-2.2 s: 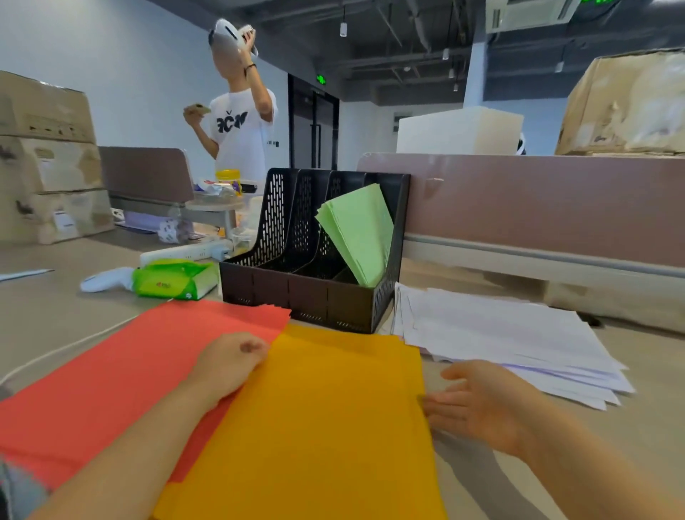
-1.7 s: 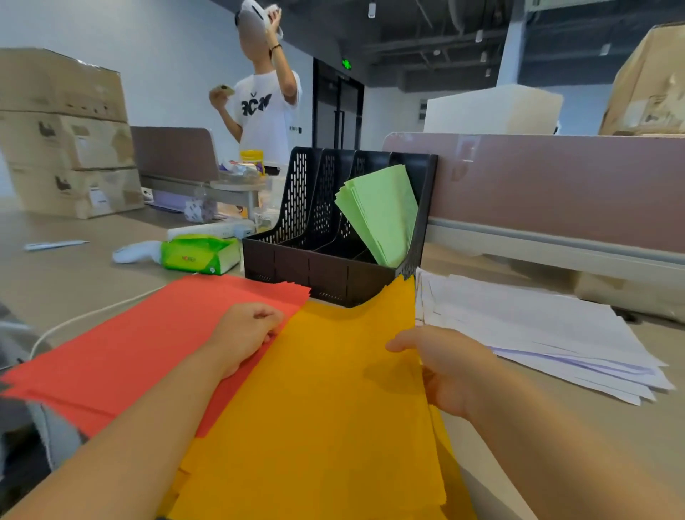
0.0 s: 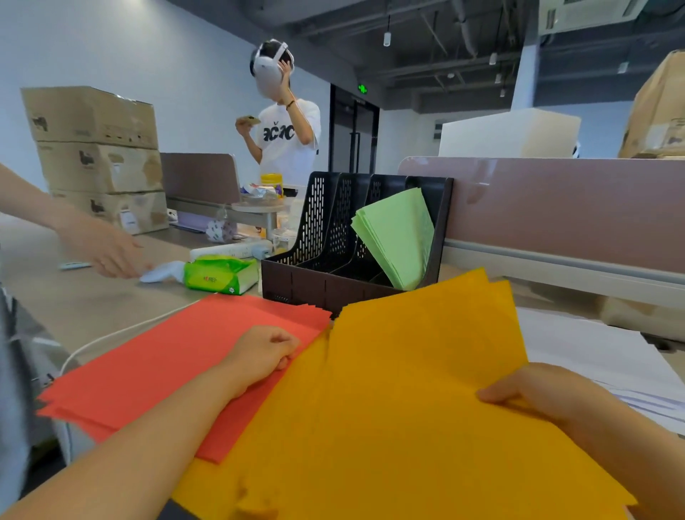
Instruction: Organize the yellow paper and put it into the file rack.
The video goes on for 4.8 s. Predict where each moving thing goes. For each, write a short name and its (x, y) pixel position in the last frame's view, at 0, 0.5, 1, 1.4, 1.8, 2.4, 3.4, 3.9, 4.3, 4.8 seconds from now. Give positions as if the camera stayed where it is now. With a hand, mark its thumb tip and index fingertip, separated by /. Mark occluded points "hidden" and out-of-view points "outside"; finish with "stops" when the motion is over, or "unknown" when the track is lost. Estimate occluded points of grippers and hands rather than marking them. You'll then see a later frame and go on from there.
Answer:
stack of yellow paper: (401, 413) (401, 427) (401, 441) (390, 440) (373, 448) (450, 339) (483, 272) (452, 304) (463, 314) (531, 272)

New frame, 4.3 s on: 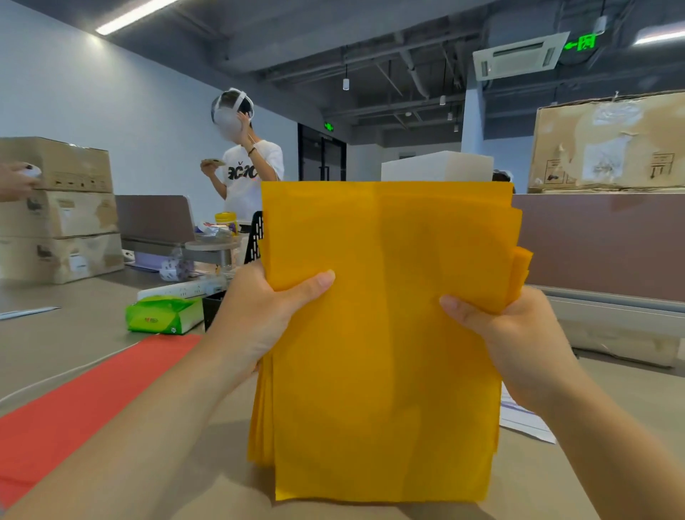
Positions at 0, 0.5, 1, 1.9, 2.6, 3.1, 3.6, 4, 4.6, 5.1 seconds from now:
stack of yellow paper: (383, 338) (453, 293) (406, 298) (428, 348) (426, 342) (427, 338) (417, 347) (413, 347) (417, 352) (418, 352)
left hand: (325, 277)/(322, 247) (340, 287)/(354, 296) (320, 315)/(313, 298) (330, 312)/(327, 301) (348, 326)/(341, 314) (343, 341)/(337, 304) (337, 323)/(333, 308) (336, 300)/(283, 253) (348, 295)/(327, 258) (344, 296)/(323, 265)
right hand: (449, 293)/(443, 275) (554, 269)/(566, 267) (524, 330)/(512, 306) (528, 345)/(515, 305) (525, 374)/(500, 328) (537, 360)/(507, 318) (498, 348)/(494, 324) (514, 306)/(534, 257) (513, 309)/(509, 263) (519, 316)/(518, 276)

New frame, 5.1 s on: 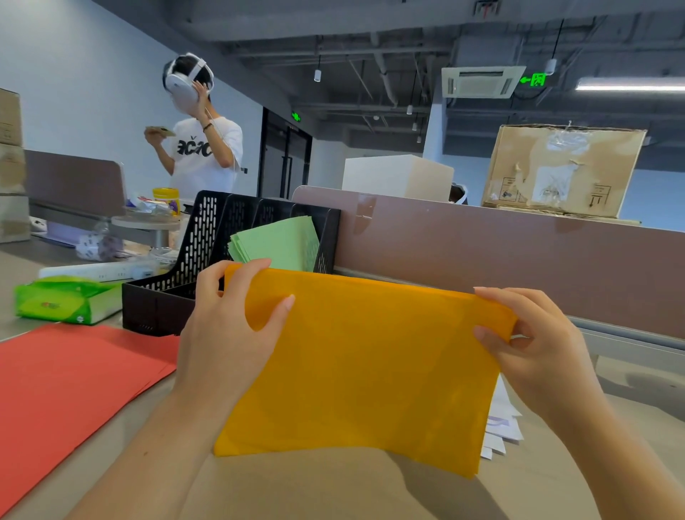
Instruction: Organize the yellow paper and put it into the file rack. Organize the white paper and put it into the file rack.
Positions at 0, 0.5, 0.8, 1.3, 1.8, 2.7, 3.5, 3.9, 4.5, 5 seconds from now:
stack of yellow paper: (366, 365) (361, 366) (354, 358) (355, 353) (322, 299) (284, 210) (244, 248) (229, 251) stops
stack of white paper: (501, 420) (501, 420) (501, 420) (501, 420) (501, 420) (501, 420) (501, 420) (501, 420) (501, 420) (397, 367)
left hand: (290, 296)/(269, 257) (279, 320)/(271, 308) (275, 330)/(271, 322) (277, 353)/(274, 347) (222, 299)/(223, 297) (261, 280)/(268, 280) (230, 236)/(249, 254) (206, 232)/(219, 246) (302, 363)/(312, 351) (337, 367)/(319, 351)
right hand: (473, 331)/(476, 289) (450, 353)/(445, 327) (431, 370)/(431, 342) (418, 385)/(423, 366) (415, 285)/(399, 285) (315, 155)/(310, 150) unknown

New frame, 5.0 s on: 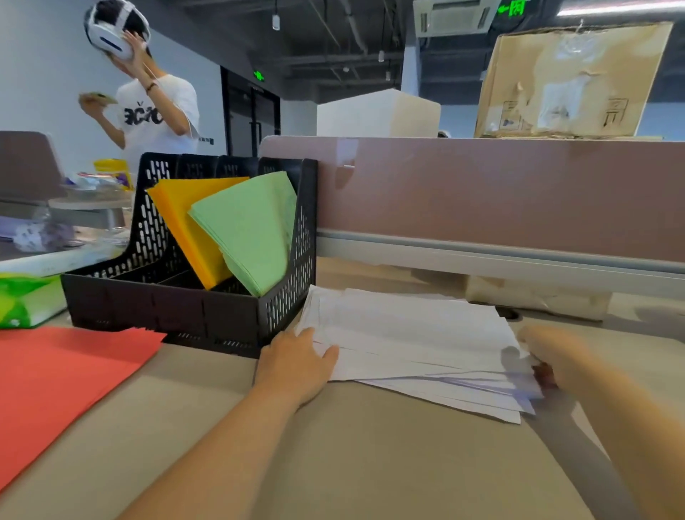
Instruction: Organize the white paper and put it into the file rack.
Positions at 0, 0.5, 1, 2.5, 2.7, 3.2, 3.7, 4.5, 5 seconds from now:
stack of white paper: (417, 343) (411, 344) (416, 346) (442, 305) (440, 324) (447, 306) (444, 353) (433, 351) (447, 340)
left hand: (333, 341)/(311, 325) (315, 346)/(315, 321) (306, 350)/(319, 322) (300, 269)/(294, 247) (306, 286)/(302, 251) (315, 280)/(301, 236) (323, 296)/(302, 245) (328, 278)/(304, 273) (352, 294)/(317, 260)
right hand: (522, 346)/(523, 354) (494, 329)/(491, 344) (485, 343)/(481, 344) outside outside outside/(665, 311) outside/(648, 334) (612, 410)/(594, 401) (636, 377)/(615, 336)

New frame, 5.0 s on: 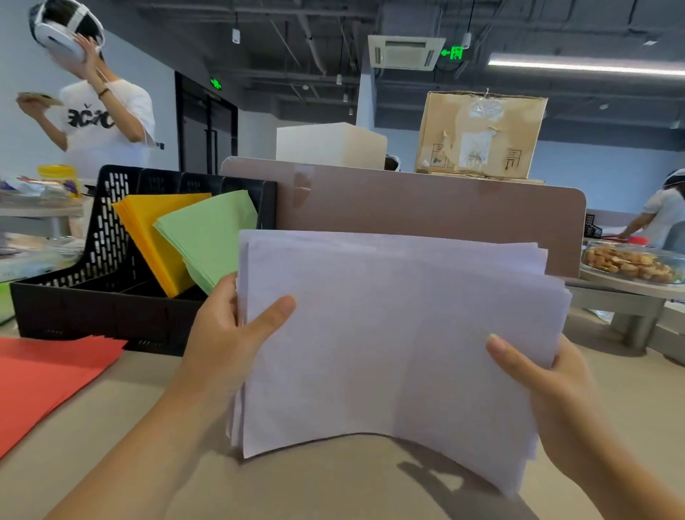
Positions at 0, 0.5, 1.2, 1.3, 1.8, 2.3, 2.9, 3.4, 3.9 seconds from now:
stack of white paper: (391, 343) (393, 349) (384, 356) (385, 356) (384, 363) (381, 363) (390, 350) (386, 342) (393, 362)
left hand: (305, 296)/(278, 272) (302, 309)/(289, 291) (291, 271)/(241, 198) (296, 270)/(266, 213) (290, 276)/(274, 247) (292, 280)/(274, 243) (302, 321)/(290, 305) (299, 330)/(291, 330) (300, 321)/(287, 300)
right hand: (487, 348)/(481, 324) (488, 374)/(471, 337) (496, 309)/(547, 224) (490, 317)/(514, 240) (502, 321)/(509, 270) (514, 320)/(526, 269) (466, 400)/(455, 360) (462, 409)/(449, 382) (493, 373)/(473, 349)

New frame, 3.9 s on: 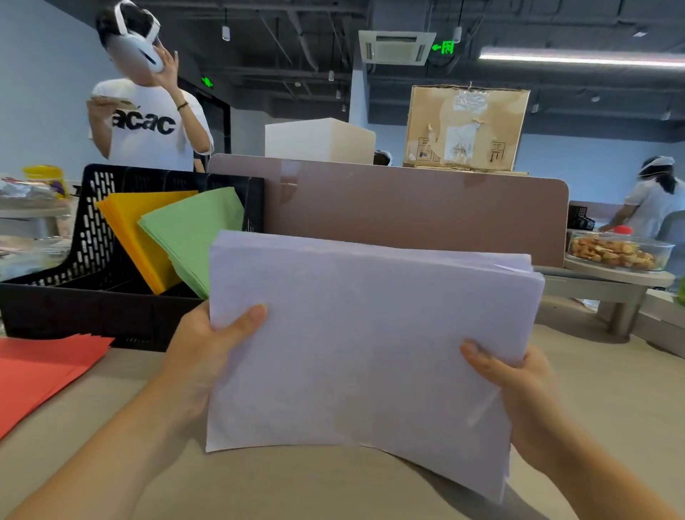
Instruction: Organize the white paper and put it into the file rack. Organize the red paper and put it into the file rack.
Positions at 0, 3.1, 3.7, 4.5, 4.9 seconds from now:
stack of white paper: (366, 348) (125, 205) (57, 200) stops
stack of red paper: (39, 373) (39, 373) outside outside (130, 410)
left hand: (274, 311)/(267, 293) (79, 222)/(100, 234) outside outside outside
right hand: (462, 356)/(448, 336) (131, 145)/(143, 160) (60, 367)/(33, 388) (12, 438)/(11, 436) (160, 370)/(167, 352)

